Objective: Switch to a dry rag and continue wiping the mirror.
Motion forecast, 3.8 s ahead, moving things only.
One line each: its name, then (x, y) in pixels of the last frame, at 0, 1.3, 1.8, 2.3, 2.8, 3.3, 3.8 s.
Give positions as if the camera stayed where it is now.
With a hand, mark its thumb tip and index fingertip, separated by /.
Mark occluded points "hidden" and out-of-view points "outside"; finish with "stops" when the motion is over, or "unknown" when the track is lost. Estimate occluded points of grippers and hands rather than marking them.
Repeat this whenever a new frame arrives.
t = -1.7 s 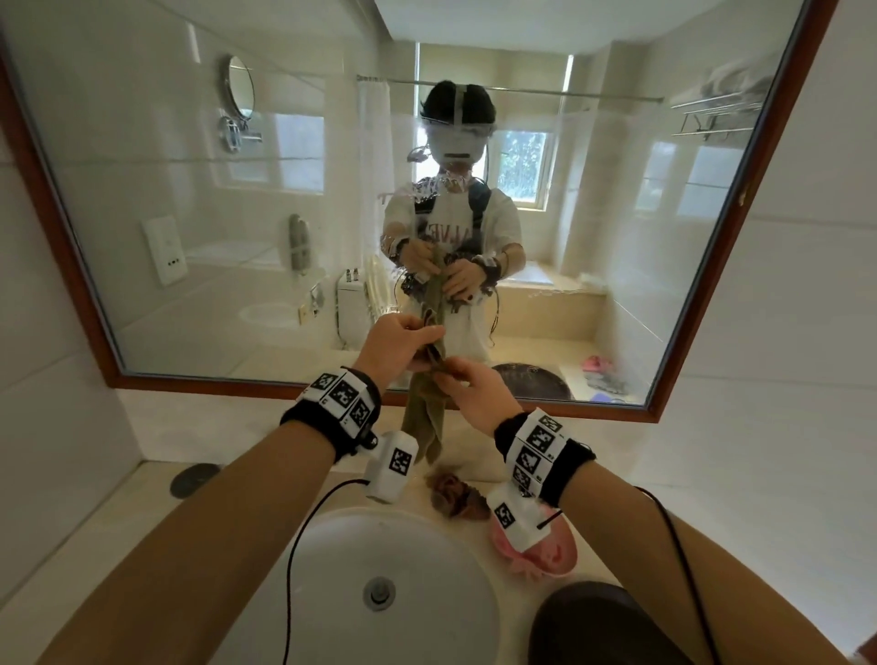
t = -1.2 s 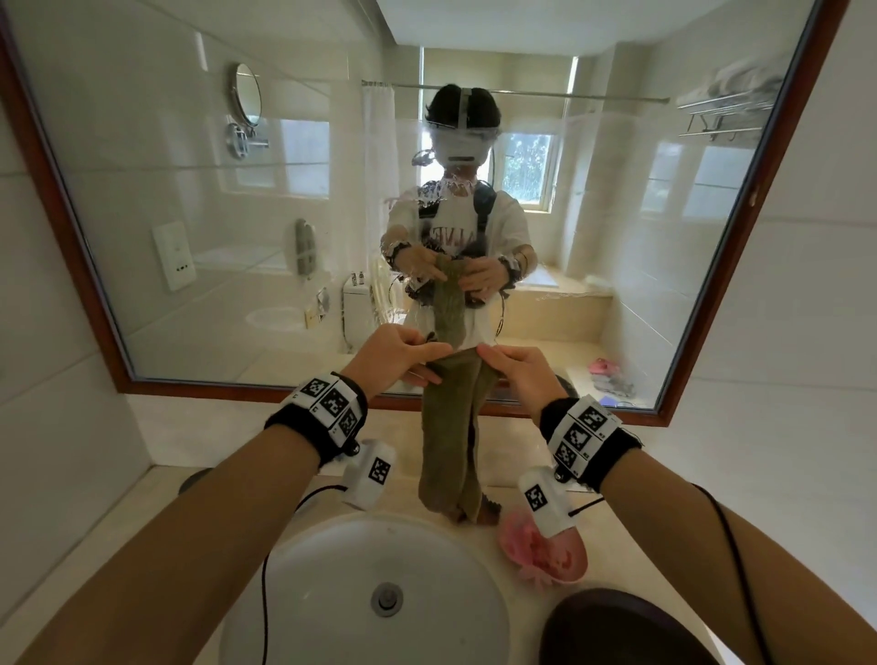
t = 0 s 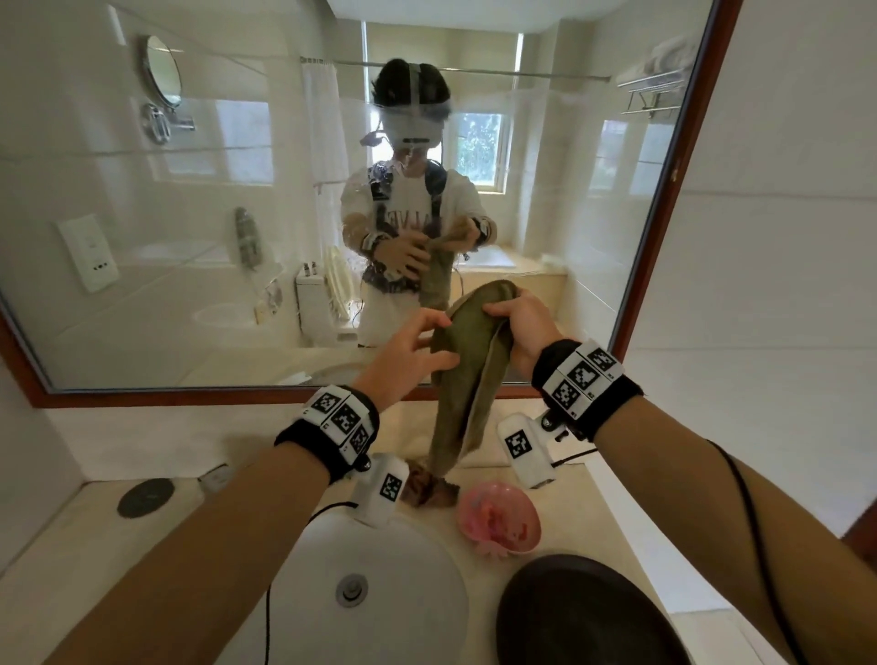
olive green rag: (470, 363) (471, 352) (455, 282) (509, 228) (594, 158) (617, 115) (452, 103)
left hand: (458, 355)/(452, 331) (474, 278)/(477, 295) (448, 253)/(459, 211) (486, 229)/(497, 164) (576, 175)/(580, 104) (518, 149)/(531, 131) (378, 125)/(372, 82)
right hand: (483, 312)/(486, 296) (469, 343)/(465, 331) (454, 262)/(468, 237) (544, 200)/(538, 194) (635, 132)/(632, 120) (584, 130)/(621, 92) (418, 128)/(424, 86)

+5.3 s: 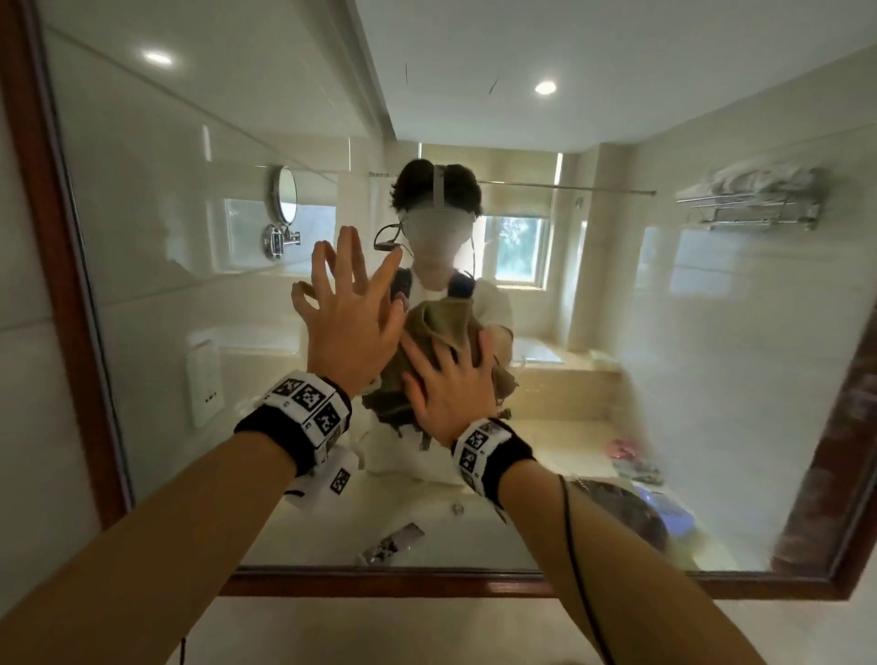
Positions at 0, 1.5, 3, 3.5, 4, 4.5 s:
olive green rag: (447, 340) (460, 284) (233, 272) (316, 291) (201, 246) (171, 328)
left hand: (398, 298)/(393, 251) (289, 317)/(270, 263) (158, 305)/(133, 257) (166, 315)/(139, 264) (115, 308)/(76, 257) (78, 306)/(46, 258)
right hand: (406, 377)/(404, 329) (422, 310)/(447, 262) (203, 323)/(194, 271) (282, 339)/(275, 285) (169, 298)/(158, 242) (154, 386)/(131, 345)

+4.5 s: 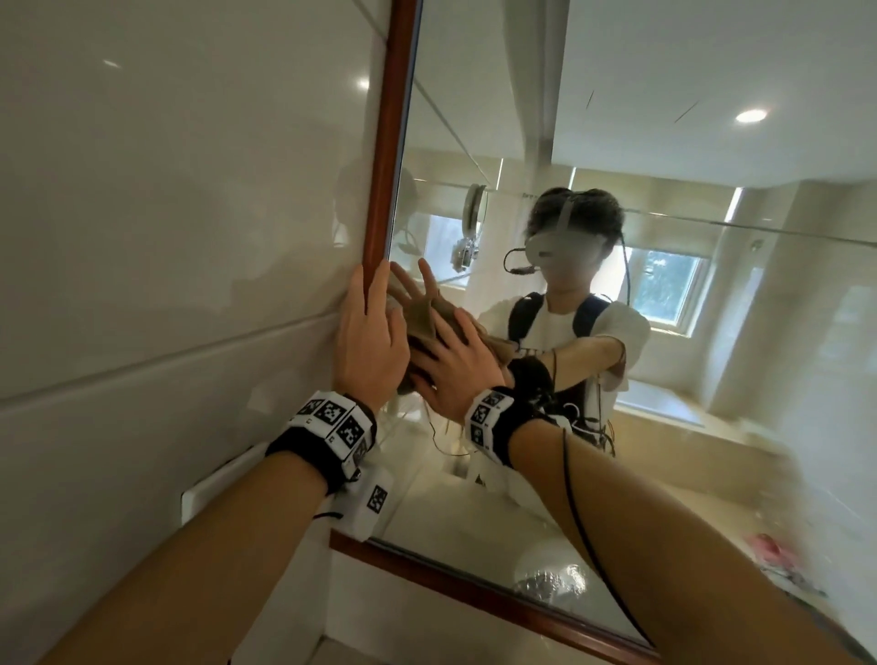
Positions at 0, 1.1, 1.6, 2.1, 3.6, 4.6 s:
olive green rag: (433, 329) (794, 253) (866, 398) (713, 296) outside outside
left hand: (393, 301)/(379, 258) (638, 311)/(613, 264) (675, 328)/(651, 278) (637, 320)/(621, 268) (864, 376)/(857, 334) outside
right hand: (412, 379)/(399, 338) (725, 278)/(763, 221) (802, 398)/(874, 373) (656, 327)/(674, 276) outside outside

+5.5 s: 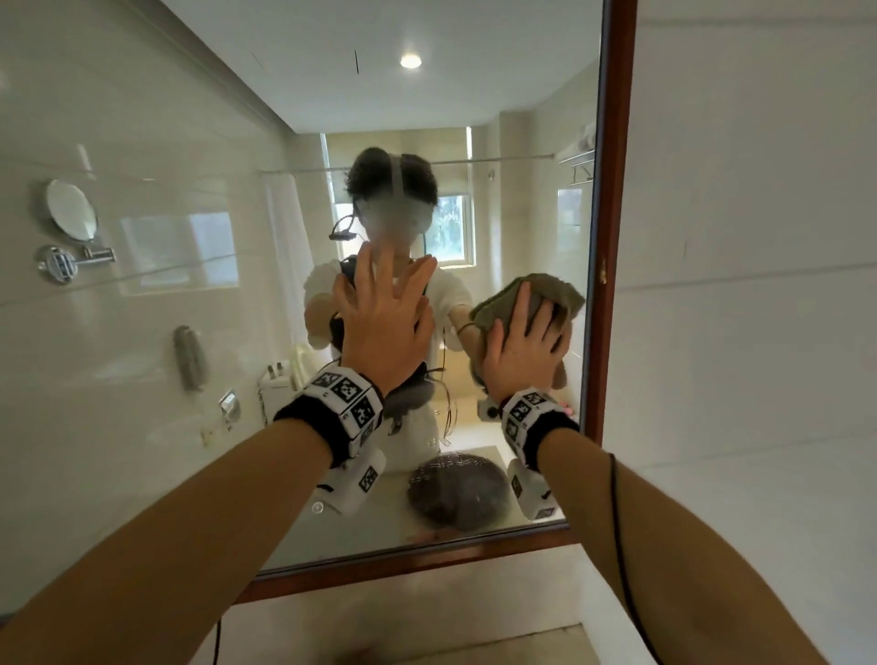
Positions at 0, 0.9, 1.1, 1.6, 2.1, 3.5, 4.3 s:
olive green rag: (530, 304) (342, 318) (249, 367) (268, 361) (382, 332) (205, 329) (30, 472)
left hand: (425, 300)/(425, 258) (243, 329)/(237, 283) (178, 348)/(171, 301) (160, 351)/(155, 310) (162, 356)/(148, 307) outside outside
right hand: (497, 322)/(526, 286) (306, 344)/(328, 301) (198, 416)/(207, 370) (241, 404)/(238, 357) (350, 342)/(391, 312) (180, 352)/(205, 307) (8, 522)/outside

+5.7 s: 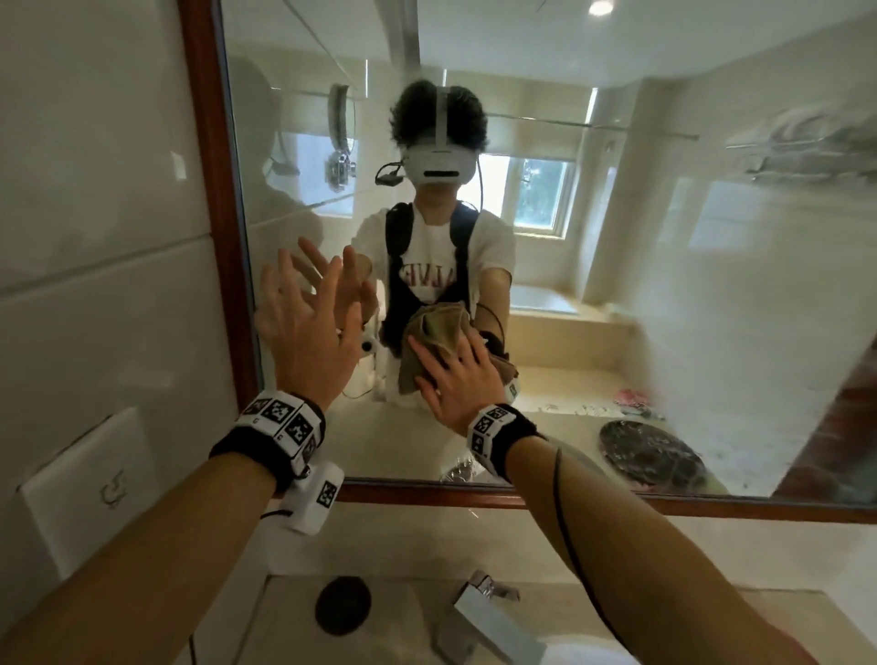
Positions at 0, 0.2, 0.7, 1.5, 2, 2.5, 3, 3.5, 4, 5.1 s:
olive green rag: (444, 339) (478, 285) (364, 335) (322, 295) (334, 433) (315, 354) (298, 432) (311, 460) (401, 380) (571, 341)
left hand: (352, 308)/(332, 263) (352, 303)/(330, 260) (316, 336)/(301, 294) (291, 416)/(252, 360) (271, 470)/(255, 408) (280, 492)/(267, 425) (278, 510)/(259, 460) (277, 506)/(261, 455) (339, 461)/(311, 403) (492, 390)/(476, 338)
right hand: (420, 379)/(416, 332) (442, 324)/(452, 273) (348, 383)/(336, 339) (308, 342)/(295, 294) (338, 475)/(310, 442) (303, 401)/(285, 359) (290, 474)/(277, 443) (316, 498)/(293, 470) (395, 418)/(377, 385) (551, 371)/(552, 331)

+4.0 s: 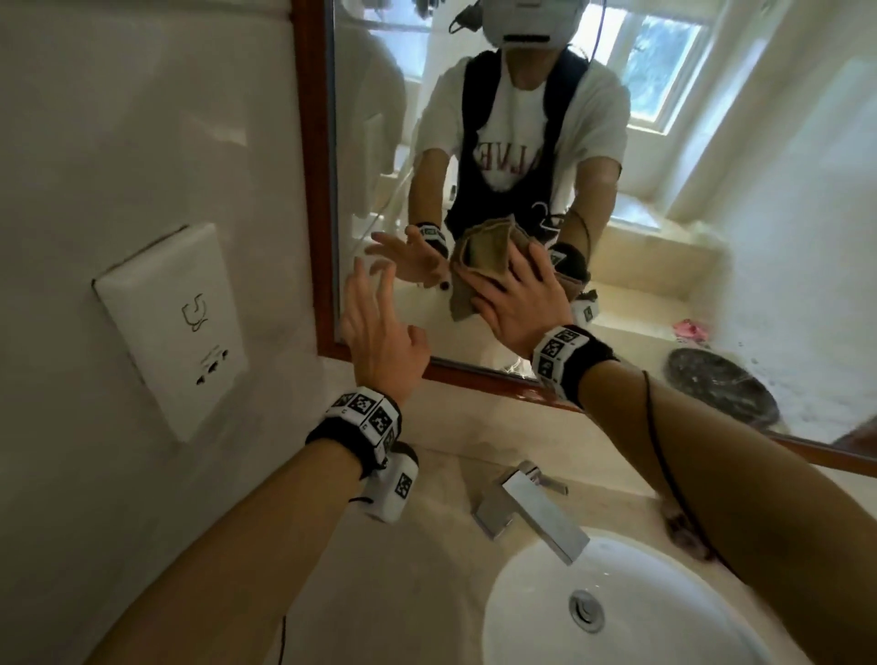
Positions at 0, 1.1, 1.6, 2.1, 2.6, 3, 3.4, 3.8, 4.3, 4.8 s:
olive green rag: (491, 258) (718, 236) (750, 238) (533, 304) (514, 348) (577, 352) (741, 292) (826, 287) (573, 311) (596, 366)
left hand: (412, 334)/(389, 266) (604, 282)/(603, 213) (583, 296)/(584, 224) (491, 317)/(484, 258) (483, 326)/(478, 268) (531, 326)/(533, 264) (615, 336)/(622, 272) (622, 344)/(621, 280) (537, 355)/(533, 297) (545, 363)/(543, 309)
right hand: (477, 299)/(462, 259) (680, 271)/(695, 221) (701, 269)/(724, 216) (526, 351)/(508, 309) (531, 388)/(501, 359) (587, 390)/(560, 359) (700, 321)/(714, 277) (773, 303)/(813, 262) (560, 361)/(549, 315) (614, 410)/(584, 380)

